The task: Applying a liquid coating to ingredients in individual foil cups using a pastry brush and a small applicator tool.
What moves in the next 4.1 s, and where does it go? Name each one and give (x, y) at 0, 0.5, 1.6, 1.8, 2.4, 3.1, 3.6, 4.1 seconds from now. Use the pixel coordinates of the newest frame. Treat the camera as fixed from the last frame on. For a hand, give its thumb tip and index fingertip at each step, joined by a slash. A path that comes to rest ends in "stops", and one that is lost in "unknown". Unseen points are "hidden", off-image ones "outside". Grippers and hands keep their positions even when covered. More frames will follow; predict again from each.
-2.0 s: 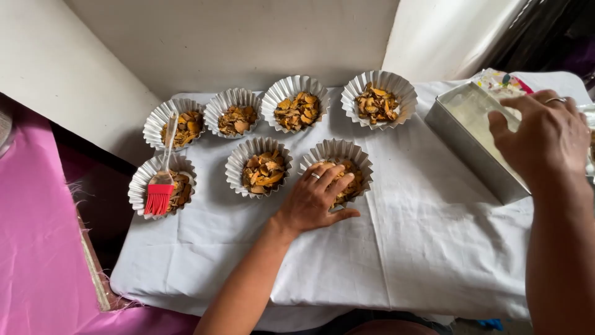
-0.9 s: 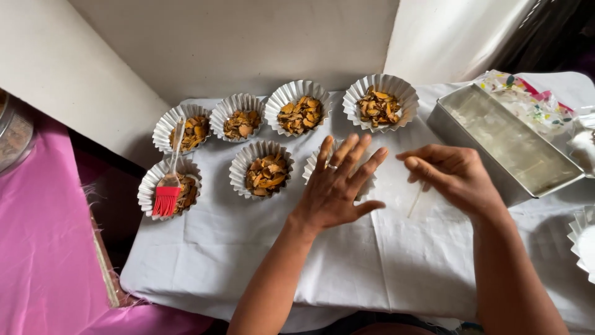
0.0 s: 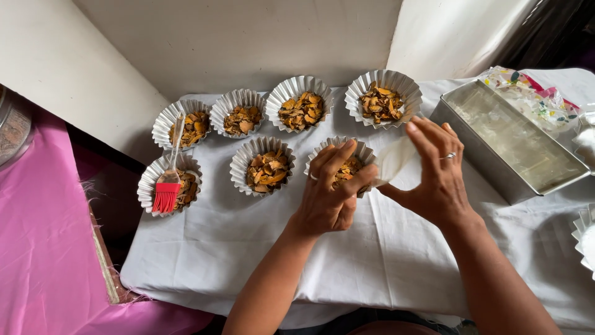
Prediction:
small clear plastic bag: (393, 161) (375, 181) (394, 158) (390, 159) (377, 168) stops
bunch of dried orange-brown slices: (346, 173) (346, 173) (351, 175) (351, 172) (324, 144) (344, 150) (350, 158) (345, 182)
left hand: (352, 189)/(376, 168) (369, 186)/(377, 176) (348, 195)/(348, 162) (344, 187)/(342, 166) (337, 146)/(333, 138) (354, 153)/(348, 133) (343, 159)/(355, 150) (350, 160)/(354, 158)
right hand: (375, 180)/(408, 125) (363, 194)/(366, 154) (390, 175)/(393, 126) (388, 179)/(388, 132) (369, 189)/(375, 138) (361, 184)/(379, 135) stops

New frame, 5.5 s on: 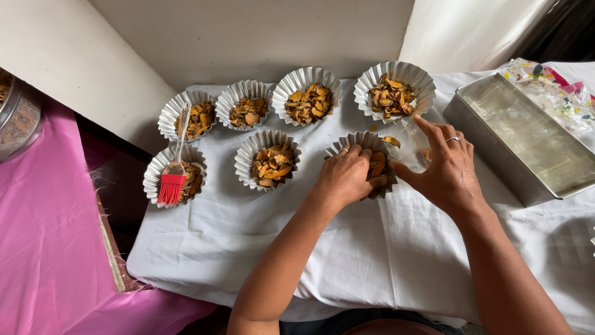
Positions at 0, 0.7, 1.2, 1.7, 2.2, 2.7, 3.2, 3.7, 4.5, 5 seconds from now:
small clear plastic bag: (414, 146) (406, 151) (391, 159) (394, 158) (403, 152) (423, 137) (413, 143) (410, 146) (403, 149) (397, 155)
bunch of dried orange-brown slices: (374, 166) (356, 149) (360, 153) (371, 156) (370, 172) (370, 172) (368, 168) (371, 167) (366, 155) (370, 159)
left hand: (382, 182)/(366, 157) (364, 152)/(365, 146) (376, 149)/(371, 132) (370, 157)/(385, 134) (359, 141)/(369, 124) (363, 171)/(369, 155) (361, 192)/(354, 167) (355, 178)/(357, 169) (362, 159)/(358, 156) (375, 162)/(371, 166)
right hand: (393, 170)/(418, 117) (399, 175)/(408, 123) (384, 183)/(395, 129) (380, 182)/(397, 127) (381, 174)/(414, 124) (399, 154)/(440, 113) (393, 163)/(426, 117) (388, 170)/(421, 119) (397, 169)/(412, 123) (391, 173)/(397, 131)

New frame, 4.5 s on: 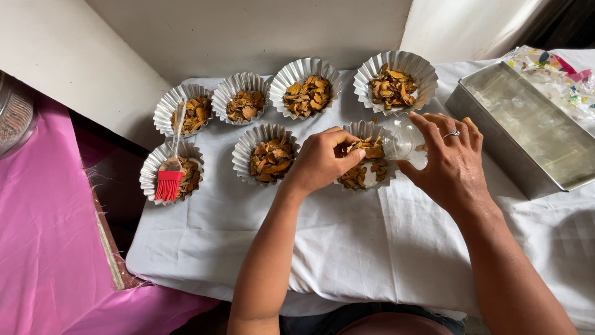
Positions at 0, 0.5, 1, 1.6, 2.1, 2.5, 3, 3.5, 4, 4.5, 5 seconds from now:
small clear plastic bag: (404, 142) (398, 149) (394, 151) (420, 134) (415, 133) (410, 140) (396, 145) (391, 149) (410, 139) (424, 127) (416, 133)
bunch of dried orange-brown slices: (366, 149) (371, 154) (370, 150) (365, 163) (368, 158) (366, 156) (357, 143) (365, 143) (408, 139) (423, 129) (416, 135)
left hand: (363, 153)/(358, 150) (376, 157)/(371, 161) (371, 145)/(374, 129) (352, 135)/(354, 120) (357, 178)/(350, 168) (342, 169)/(348, 168) (363, 148)/(362, 135) (378, 154)/(372, 125) (366, 142)/(373, 123) (362, 148)/(366, 135) (365, 174)/(367, 153)
right hand: (399, 163)/(414, 116) (393, 168)/(399, 124) (382, 169)/(399, 120) (400, 155)/(435, 110) (399, 157)/(432, 106) (395, 165)/(417, 113) (392, 166)/(410, 117) (378, 173)/(399, 123) (390, 161)/(429, 116) (399, 144)/(441, 109) (390, 153)/(432, 111)

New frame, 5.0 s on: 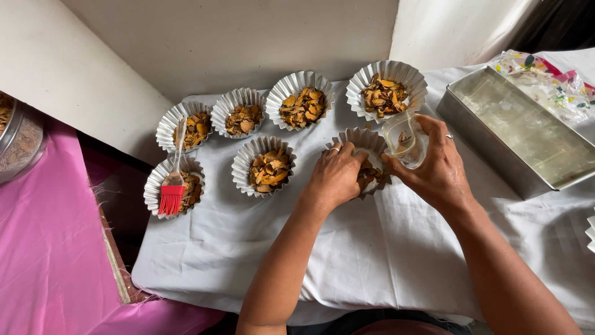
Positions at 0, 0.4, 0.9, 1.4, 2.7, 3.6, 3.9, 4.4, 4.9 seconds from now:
small clear plastic bag: (405, 140) (397, 143) (381, 151) (383, 152) (411, 131) (410, 128) (407, 141) (394, 148) (383, 156)
bunch of dried orange-brown slices: (405, 141) (412, 149) (397, 159) (390, 160) (409, 133) (408, 131) (405, 142) (400, 159) (392, 165)
left hand: (361, 181)/(362, 160) (350, 164)/(356, 159) (349, 131)/(343, 118) (365, 137)/(357, 128) (364, 149)/(370, 138) (357, 176)/(352, 163) (350, 180)/(350, 173) (352, 171)/(356, 168) (359, 143)/(359, 138)
right hand: (382, 161)/(420, 118) (385, 169)/(412, 119) (379, 175)/(396, 125) (377, 171)/(394, 128) (385, 155)/(423, 122) (391, 152)/(427, 121) (385, 164)/(417, 108) (376, 166)/(401, 117) (369, 179)/(384, 124)

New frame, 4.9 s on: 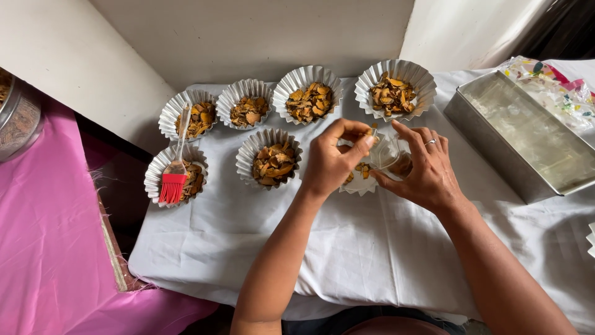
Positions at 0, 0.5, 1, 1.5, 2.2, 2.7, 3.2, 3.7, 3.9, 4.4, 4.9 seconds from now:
small clear plastic bag: (391, 154) (396, 154) (415, 144) (415, 143) (411, 145) (405, 150) (400, 151) stops
bunch of dried orange-brown slices: (401, 163) (394, 152) (414, 143) (414, 142) (410, 144) (403, 147) (396, 148) stops
left hand: (370, 139)/(370, 134) (384, 144)/(387, 133) (374, 178)/(369, 172) (362, 174)/(365, 175) (352, 178)/(359, 166) (357, 170)/(360, 173) (361, 141)/(365, 131) (387, 144)/(388, 126) (391, 146)/(396, 127) (382, 148)/(396, 125) (348, 167)/(353, 168)
right hand: (375, 176)/(395, 121) (377, 173)/(398, 119) (388, 159)/(423, 109) (388, 160)/(423, 108) (385, 162)/(418, 109) (386, 169)/(404, 112) (382, 169)/(411, 107) (379, 170)/(410, 113) (378, 168)/(409, 113) (380, 169)/(412, 110) (380, 169)/(413, 108)

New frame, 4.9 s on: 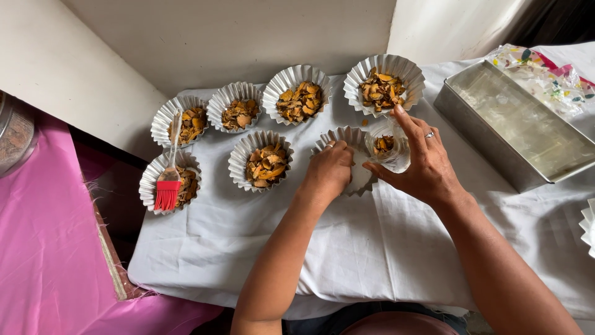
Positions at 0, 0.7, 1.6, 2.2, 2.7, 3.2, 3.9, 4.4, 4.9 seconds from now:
small clear plastic bag: (388, 146) (386, 146) (384, 147) (387, 147) (385, 147) (385, 147) (388, 144) (417, 129) (422, 125)
fluted metal cup: (347, 161) (347, 161) (347, 161) (347, 161) (347, 161) (347, 161) (347, 161) (362, 189) (368, 201)
bunch of dried orange-brown slices: (384, 144) (383, 144) (382, 145) (384, 146) (382, 146) (382, 147) (388, 143) (413, 126) (419, 123)
left hand: (341, 165)/(346, 165) (336, 178)/(342, 173) (346, 139)/(351, 133) (346, 141)/(351, 126) (330, 176)/(332, 176) (338, 173)/(336, 172) (354, 132)/(355, 123) (353, 149)/(353, 142) (363, 128)/(357, 136)
right hand: (369, 165)/(398, 103) (369, 165)/(396, 104) (369, 165)/(392, 106) (370, 165)/(395, 104) (370, 166)/(393, 106) (370, 167)/(392, 105) (374, 163)/(404, 100) (387, 142)/(444, 83) (388, 140)/(450, 81)

